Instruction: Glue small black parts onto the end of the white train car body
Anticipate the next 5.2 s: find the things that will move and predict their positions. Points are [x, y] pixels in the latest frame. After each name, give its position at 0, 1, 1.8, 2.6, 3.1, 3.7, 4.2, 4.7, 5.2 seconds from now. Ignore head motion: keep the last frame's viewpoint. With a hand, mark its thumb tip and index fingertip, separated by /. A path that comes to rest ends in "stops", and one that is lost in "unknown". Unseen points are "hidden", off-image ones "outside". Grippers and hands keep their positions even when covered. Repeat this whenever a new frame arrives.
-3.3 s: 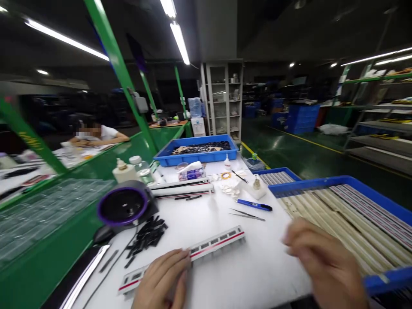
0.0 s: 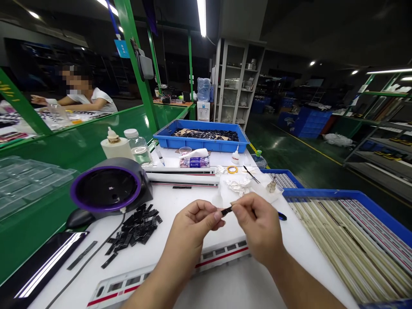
white train car body with red stripe: [174, 271] [174, 271] [145, 282] [120, 289] [123, 287] [128, 275] [134, 264] [140, 264] [132, 269]
small white glue bottle: [219, 202] [219, 202] [219, 202] [219, 202] [219, 202] [224, 199] [238, 185] [256, 186] [238, 204]
small black rectangular part: [226, 211] [258, 181] [243, 202] hidden hidden hidden hidden hidden hidden
left hand: [224, 212]/[215, 213] [154, 217]/[153, 228] [204, 250]/[206, 226] [185, 249]/[185, 224] [179, 245]/[201, 226] [198, 227]/[208, 224] [197, 227]/[208, 225] [198, 231]/[209, 226] [201, 231]/[210, 227]
right hand: [232, 208]/[232, 215] [260, 179]/[262, 182] [238, 196]/[236, 200] [214, 237]/[205, 237] [228, 231]/[218, 228] [219, 204]/[220, 187] [236, 184]/[235, 176] [260, 173]/[252, 186] [227, 198]/[226, 209]

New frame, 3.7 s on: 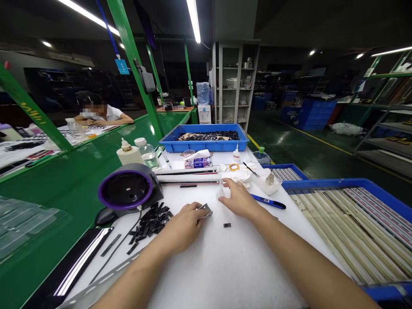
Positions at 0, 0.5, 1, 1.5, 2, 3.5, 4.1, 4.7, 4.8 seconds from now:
white train car body with red stripe: [148, 256] [153, 250] [156, 250] [151, 255] stops
small white glue bottle: [225, 192] [235, 178] [250, 178] [236, 194] [235, 195] [235, 193] stops
right hand: [221, 198]/[221, 182] [233, 177]/[233, 171] [254, 166]/[248, 178] [225, 190]/[226, 200] [224, 189]/[225, 200] stops

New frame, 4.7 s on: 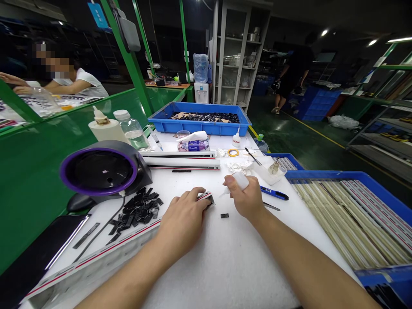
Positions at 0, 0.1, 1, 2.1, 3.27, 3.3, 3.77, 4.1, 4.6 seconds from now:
white train car body with red stripe: [134, 245] [134, 246] [134, 246] [130, 244] [154, 236] [152, 236] [149, 233] [145, 233] [145, 234]
small white glue bottle: [238, 182] [239, 182] [239, 182] [260, 165] [227, 179] stops
thin metal applicator needle: hidden hidden hidden hidden hidden hidden [280, 154] [279, 158] [261, 169]
left hand: [202, 208]/[211, 206] [202, 207]/[211, 205] [203, 207]/[211, 205] [204, 202]/[210, 203] [202, 219]/[209, 211] [202, 217]/[210, 210] [203, 205]/[211, 204] stops
right hand: [227, 175]/[226, 188] [227, 175]/[226, 188] [227, 176]/[225, 187] [266, 152]/[254, 163] [223, 185]/[224, 177] [223, 185]/[223, 177] [287, 151]/[287, 150] [281, 151]/[282, 156] unknown

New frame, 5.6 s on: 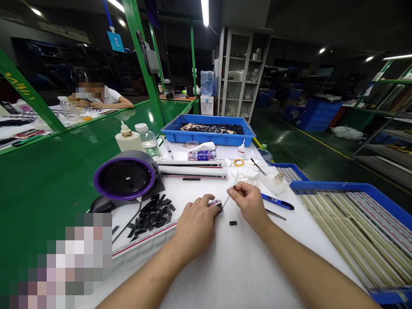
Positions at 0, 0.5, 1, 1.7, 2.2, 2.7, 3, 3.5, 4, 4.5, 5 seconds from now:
white train car body with red stripe: [160, 240] [157, 241] [163, 240] [161, 235] [160, 233] [157, 235] [156, 236] [221, 234] [219, 248] [212, 253] [212, 245]
thin metal applicator needle: [228, 198] [227, 199] [261, 183] [285, 168] hidden hidden hidden hidden hidden hidden hidden
left hand: [214, 214]/[221, 214] [214, 216]/[220, 214] [214, 221]/[220, 216] [213, 210]/[220, 210] [213, 208]/[221, 207] [213, 208]/[221, 208] [213, 210]/[220, 208] [267, 248]/[262, 238] [139, 283]/[163, 247] [146, 267]/[154, 225] [143, 264]/[154, 258]
right hand: [229, 189]/[232, 196] [229, 190]/[233, 197] [276, 169]/[281, 173] [290, 162]/[291, 166] [248, 212]/[236, 213] [236, 223]/[235, 226] [242, 202]/[241, 206] [260, 175]/[259, 173] [246, 186]/[246, 189] [162, 266]/[152, 274] [200, 233]/[190, 231]

